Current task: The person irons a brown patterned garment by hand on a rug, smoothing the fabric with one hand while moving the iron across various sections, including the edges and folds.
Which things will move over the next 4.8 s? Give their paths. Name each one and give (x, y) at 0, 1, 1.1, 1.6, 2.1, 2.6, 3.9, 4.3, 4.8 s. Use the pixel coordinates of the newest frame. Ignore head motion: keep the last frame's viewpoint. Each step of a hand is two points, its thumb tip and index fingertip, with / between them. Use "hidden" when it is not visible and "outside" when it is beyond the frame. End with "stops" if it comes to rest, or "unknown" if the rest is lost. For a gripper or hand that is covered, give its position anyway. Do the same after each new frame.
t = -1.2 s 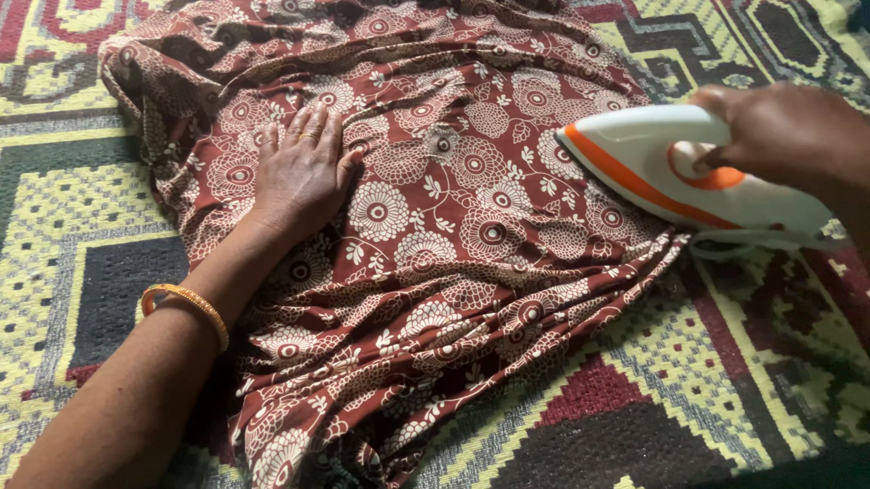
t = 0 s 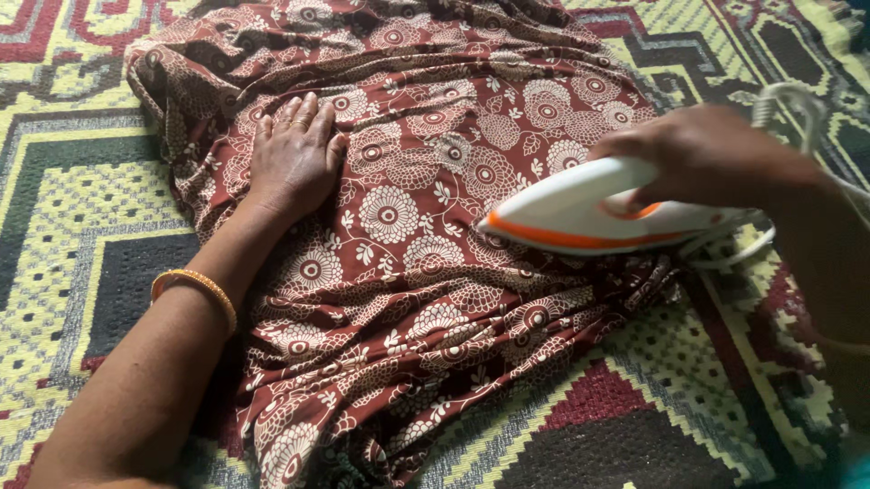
white and orange iron: (618, 211) (628, 241) (619, 234) (513, 123) (430, 110) (467, 228) (483, 97) (578, 76) (641, 144)
left hand: (344, 136)/(328, 101) (344, 136)/(331, 101) (343, 136)/(330, 101) (344, 135)/(331, 100) (297, 110)/(289, 82) (305, 117)/(292, 87) (314, 120)/(295, 89) stops
right hand: (609, 209)/(592, 174) (633, 233)/(625, 207) (620, 220)/(615, 196) (521, 109)/(505, 63) (440, 98)/(414, 55) (474, 204)/(461, 186) (488, 87)/(474, 40) (580, 72)/(585, 23) (637, 145)/(635, 104)

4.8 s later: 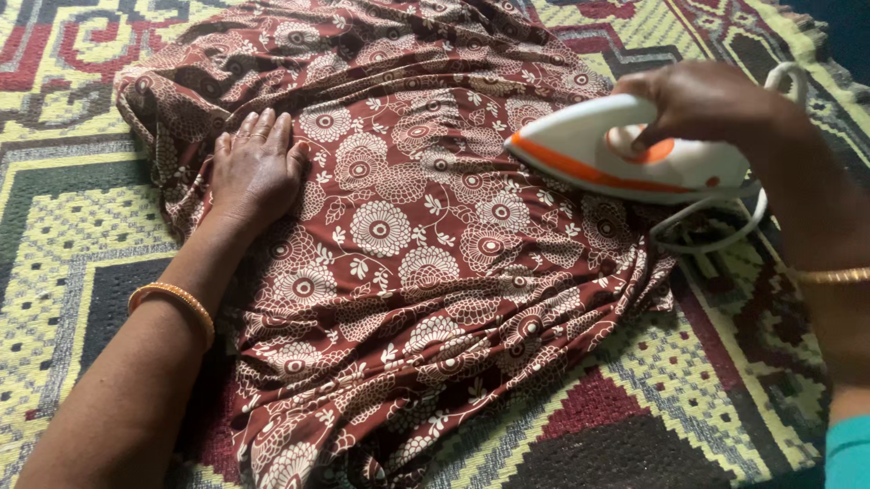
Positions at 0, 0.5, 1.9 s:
white and orange iron: (625, 152) (595, 125) (665, 59)
right hand: (622, 153)/(618, 114) (600, 124)/(589, 77) (660, 47)/(675, 7)

